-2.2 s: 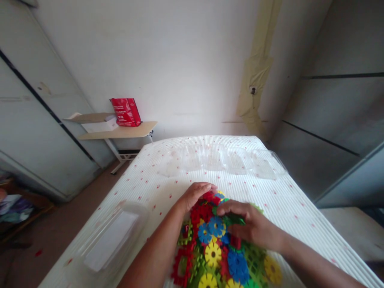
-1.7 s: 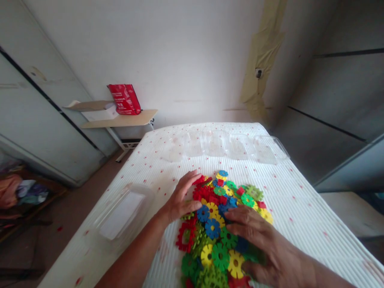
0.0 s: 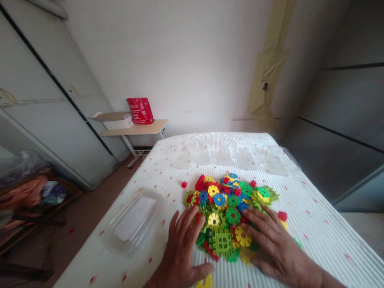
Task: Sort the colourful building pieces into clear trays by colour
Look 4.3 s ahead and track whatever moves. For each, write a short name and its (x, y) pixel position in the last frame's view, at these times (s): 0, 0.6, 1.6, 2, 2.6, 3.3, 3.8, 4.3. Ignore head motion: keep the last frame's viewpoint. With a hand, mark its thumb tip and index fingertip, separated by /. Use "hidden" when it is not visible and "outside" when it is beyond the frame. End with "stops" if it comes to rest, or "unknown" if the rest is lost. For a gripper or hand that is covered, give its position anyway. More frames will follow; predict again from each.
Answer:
left hand: (210, 265)/(205, 220) (188, 208)/(185, 191) (200, 167)/(200, 157) (199, 164)/(201, 162) (199, 166)/(199, 161) (200, 166)/(200, 161) (202, 168)/(200, 163) (198, 185)/(201, 177)
right hand: (253, 256)/(241, 227) (278, 199)/(272, 186) (231, 164)/(223, 156) (228, 161)/(218, 156) (230, 166)/(219, 160) (229, 167)/(217, 161) (228, 167)/(219, 159) (275, 191)/(270, 183)

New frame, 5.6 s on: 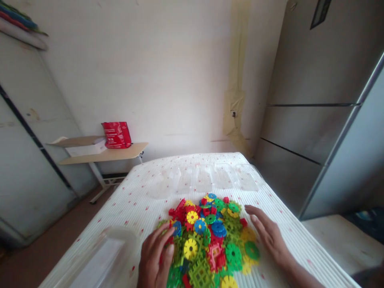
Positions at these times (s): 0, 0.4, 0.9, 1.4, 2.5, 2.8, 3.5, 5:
left hand: (171, 249)/(174, 231) (189, 276)/(187, 261) (200, 287)/(202, 263) (194, 272)/(199, 250) (179, 253)/(183, 243) stops
right hand: (252, 221)/(244, 212) (257, 214)/(254, 215) (254, 216)/(251, 217) (241, 210)/(234, 208) (244, 232)/(232, 225) (242, 227)/(230, 222) (239, 224)/(231, 225) (239, 239)/(231, 215)

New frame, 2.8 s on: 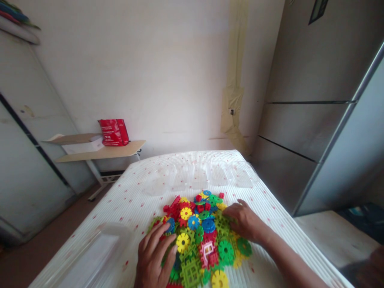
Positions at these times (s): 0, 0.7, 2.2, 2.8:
light green building pieces: (226, 224) (227, 225) (226, 222) (248, 199)
right hand: (234, 222)/(223, 218) (231, 219)/(223, 221) (231, 233)/(224, 211) (247, 204)/(249, 194)

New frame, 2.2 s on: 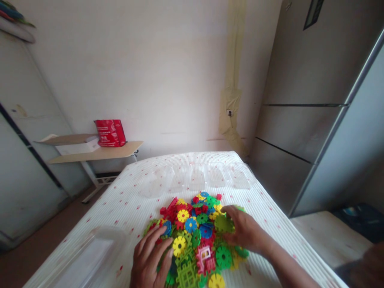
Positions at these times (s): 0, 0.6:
light green building pieces: (224, 224) (245, 201)
right hand: (228, 236)/(222, 213) (245, 205)/(247, 196)

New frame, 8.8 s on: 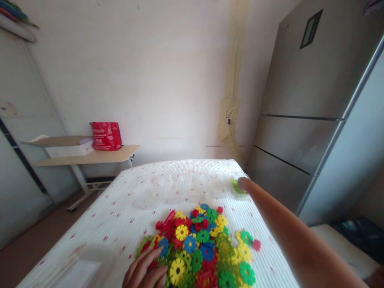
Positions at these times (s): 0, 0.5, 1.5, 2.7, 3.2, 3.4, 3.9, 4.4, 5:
red building piece: hidden hidden (144, 281) (141, 280) (144, 279) (143, 275) (143, 262) (146, 255) (147, 257)

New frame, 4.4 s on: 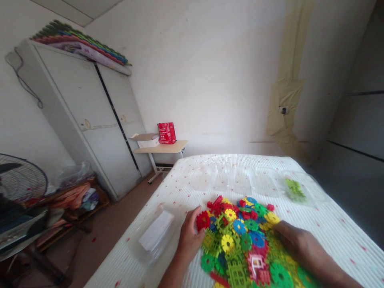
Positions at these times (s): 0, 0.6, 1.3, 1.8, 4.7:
red building piece: (203, 221) (203, 223) (204, 224) (203, 224) (207, 175)
left hand: (199, 231)/(201, 208) (199, 233)/(203, 215) (201, 233)/(203, 214) (199, 233)/(202, 215) (208, 177)/(206, 173)
right hand: (278, 233)/(272, 233) (278, 232)/(274, 237) (278, 232)/(275, 238) (277, 232)/(272, 235) (274, 231)/(276, 241)

